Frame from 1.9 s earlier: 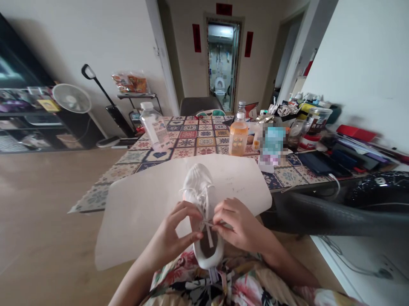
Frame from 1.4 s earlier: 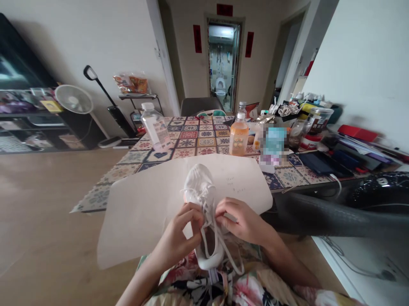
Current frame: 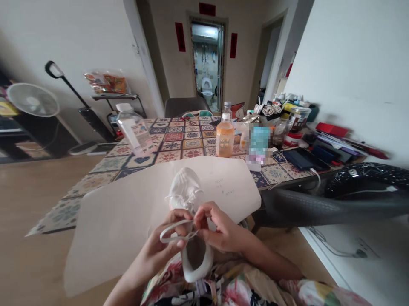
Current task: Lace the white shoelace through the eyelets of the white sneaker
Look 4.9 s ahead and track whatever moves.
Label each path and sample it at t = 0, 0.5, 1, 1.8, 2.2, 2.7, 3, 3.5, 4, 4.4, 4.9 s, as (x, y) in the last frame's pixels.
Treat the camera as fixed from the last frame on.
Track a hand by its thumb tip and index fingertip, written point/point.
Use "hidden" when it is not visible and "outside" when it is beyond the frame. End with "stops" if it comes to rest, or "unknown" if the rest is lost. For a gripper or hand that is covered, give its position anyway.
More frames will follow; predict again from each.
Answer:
white shoelace: (188, 226) (189, 235) (195, 219) (196, 229) (192, 234) (193, 240) (194, 236) (190, 227) stops
left hand: (184, 239)/(187, 246) (138, 242)/(139, 260) unknown
right hand: (198, 236)/(198, 224) (209, 247)/(209, 229) (236, 208)/(230, 201) (204, 242)/(205, 242) (197, 251)/(191, 253) (196, 261)/(190, 257) (214, 246)/(212, 249) (238, 226)/(236, 224) (208, 225)/(211, 229) (215, 239)/(218, 237) (210, 238)/(207, 230)

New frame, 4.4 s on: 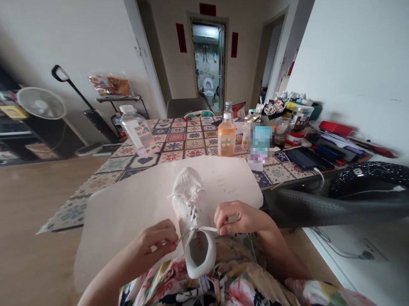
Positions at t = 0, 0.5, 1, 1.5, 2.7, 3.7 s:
left hand: (175, 244)/(174, 253) (172, 235)/(175, 242) (190, 227)/(191, 233) (191, 226)/(193, 226) (191, 224)/(190, 228) (188, 230)/(187, 224)
right hand: (218, 238)/(220, 236) (212, 237)/(209, 230) (196, 226)/(196, 224) (195, 233)/(194, 230) (194, 233)/(195, 227) (206, 238)/(208, 235)

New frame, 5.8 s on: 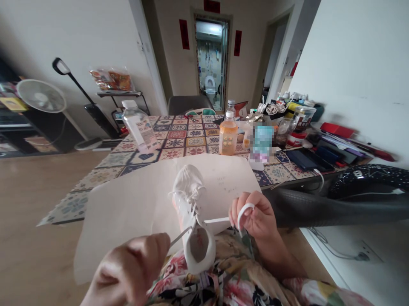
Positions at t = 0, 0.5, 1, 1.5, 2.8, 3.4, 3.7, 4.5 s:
white shoelace: (196, 221) (196, 242) (194, 233) (196, 242) (195, 223) stops
left hand: (137, 283)/(136, 304) (195, 245)/(193, 252) (191, 249)/(193, 257) (195, 245)/(190, 251) (172, 240)/(166, 248) (183, 223)/(184, 232) (194, 231)/(191, 229) (191, 226)/(191, 229)
right hand: (254, 213)/(247, 219) (199, 259)/(195, 250) (201, 250)/(196, 252) (207, 256)/(201, 256) (213, 241)/(220, 237) (206, 222)/(205, 222) (194, 227)/(196, 229) (200, 230)/(193, 223)

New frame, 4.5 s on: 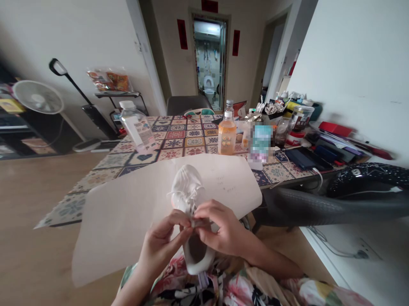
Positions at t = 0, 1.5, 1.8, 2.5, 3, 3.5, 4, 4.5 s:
white shoelace: (194, 221) (190, 222) (192, 224) (193, 230) (193, 229) (191, 233) (197, 216) (194, 243)
left hand: (190, 227)/(190, 230) (181, 211)/(181, 216) (189, 227)/(188, 230) (191, 230)/(192, 232) (192, 229)/(189, 238) (144, 246)/(148, 261) (186, 267)/(197, 241) (194, 248)/(187, 253)
right hand: (198, 230)/(192, 224) (194, 242)/(196, 239) (198, 233)/(200, 234) (206, 223)/(196, 226) (194, 238)/(197, 236) (222, 237)/(220, 239) (214, 227)/(215, 230) (195, 258)/(193, 254)

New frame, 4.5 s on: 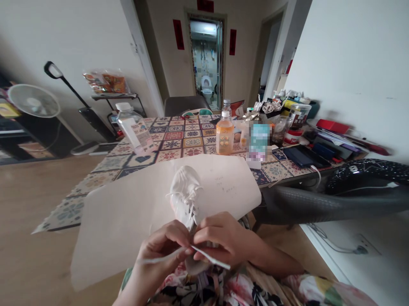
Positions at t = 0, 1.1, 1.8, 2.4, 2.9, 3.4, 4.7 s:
white shoelace: (193, 244) (191, 236) (192, 224) stops
left hand: (193, 249)/(187, 253) (191, 242)/(187, 248) (138, 216)/(137, 223) (173, 232)/(171, 241) (168, 235)/(172, 241) (188, 235)/(192, 243) (189, 224)/(191, 228)
right hand: (194, 258)/(192, 254) (195, 255)/(189, 251) (236, 209)/(231, 212) (210, 226)/(208, 226) (212, 230)/(210, 231) (194, 229)/(192, 227) (189, 233)/(194, 227)

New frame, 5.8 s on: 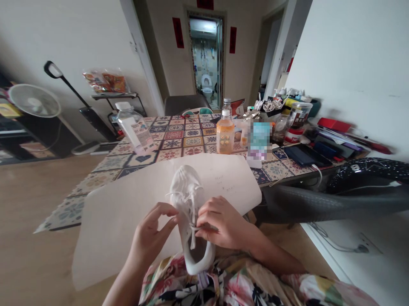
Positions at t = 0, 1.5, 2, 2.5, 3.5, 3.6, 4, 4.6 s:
white shoelace: (192, 219) (195, 232) (191, 227) (194, 221) (197, 234) (192, 231) (189, 234) (185, 217)
left hand: (178, 216)/(178, 217) (189, 252)/(190, 253) outside unknown
right hand: (193, 235)/(197, 228) (197, 234)/(193, 224) (204, 215)/(200, 216) (224, 231)/(217, 236) (205, 237)/(208, 240) (198, 247)/(192, 241) (189, 242)/(187, 241) (229, 187)/(228, 195)

